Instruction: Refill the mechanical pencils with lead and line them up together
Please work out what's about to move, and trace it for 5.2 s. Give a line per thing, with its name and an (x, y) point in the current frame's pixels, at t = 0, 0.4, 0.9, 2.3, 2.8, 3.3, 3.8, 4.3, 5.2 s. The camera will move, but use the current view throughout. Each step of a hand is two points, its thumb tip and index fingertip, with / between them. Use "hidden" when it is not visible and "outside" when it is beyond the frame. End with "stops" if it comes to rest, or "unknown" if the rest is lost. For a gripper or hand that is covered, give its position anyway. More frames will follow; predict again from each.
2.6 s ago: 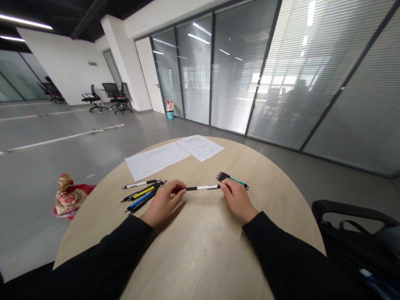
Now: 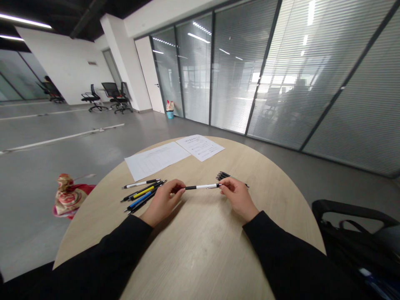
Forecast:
right hand: (220, 186)/(219, 185) (222, 185)/(219, 186) (223, 186)/(220, 188) (224, 185)/(222, 190) (223, 185)/(222, 191) (223, 185)/(223, 192) stops

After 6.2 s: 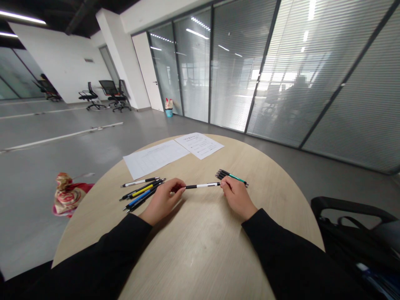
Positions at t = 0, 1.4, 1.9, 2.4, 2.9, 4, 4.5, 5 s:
right hand: (223, 182)/(224, 192) (223, 180)/(225, 192) (223, 181)/(226, 192) (223, 181)/(226, 193) (223, 180)/(227, 194) (217, 187)/(215, 191) stops

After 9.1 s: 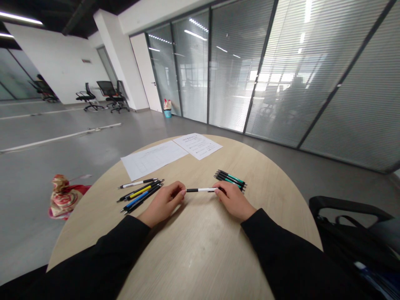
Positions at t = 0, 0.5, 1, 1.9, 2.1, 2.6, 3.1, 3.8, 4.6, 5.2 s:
white pen with black grip: (203, 190) (204, 190) (206, 186) (206, 187) (205, 188) (204, 189) (210, 184) (219, 178) (209, 190) (208, 192)
left hand: (187, 191)/(184, 197) (184, 192)/(186, 194) (183, 191)/(182, 189) (185, 197)/(187, 192) (184, 192)/(185, 190) (184, 190)/(185, 194) (182, 188)/(182, 191) (179, 185)/(178, 189) (181, 188)/(181, 191) (184, 191)/(184, 196)
right hand: (216, 190)/(212, 192) (216, 190)/(213, 192) (218, 187)/(215, 189) (218, 187)/(215, 189) (217, 189)/(214, 191) (217, 189)/(214, 191) (222, 184)/(218, 185) (231, 178)/(227, 179) (218, 192)/(218, 197) (215, 194)/(214, 192)

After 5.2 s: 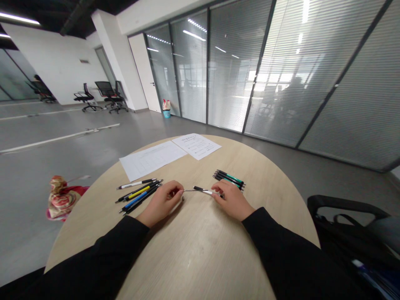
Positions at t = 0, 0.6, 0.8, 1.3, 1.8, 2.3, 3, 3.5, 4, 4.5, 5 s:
thin dark refill: (194, 191) (198, 193) (199, 194) (203, 194) (200, 198) stops
left hand: (183, 191)/(183, 196) (185, 192)/(186, 195) (187, 194)/(187, 197) (179, 191)/(178, 194) (180, 196)/(176, 200) (181, 195)/(180, 200) (178, 189)/(174, 199) (186, 196)/(187, 192) (188, 208)/(189, 190) (188, 207)/(190, 191) (190, 206)/(196, 197)
right hand: (214, 194)/(213, 192) (213, 193)/(212, 196) (213, 194)/(212, 197) (216, 196)/(216, 199) (213, 200)/(214, 203) (212, 200)/(213, 202) (219, 188)/(217, 192) (213, 198)/(209, 189) (209, 214)/(207, 189) (215, 197)/(211, 195) (216, 196)/(215, 197)

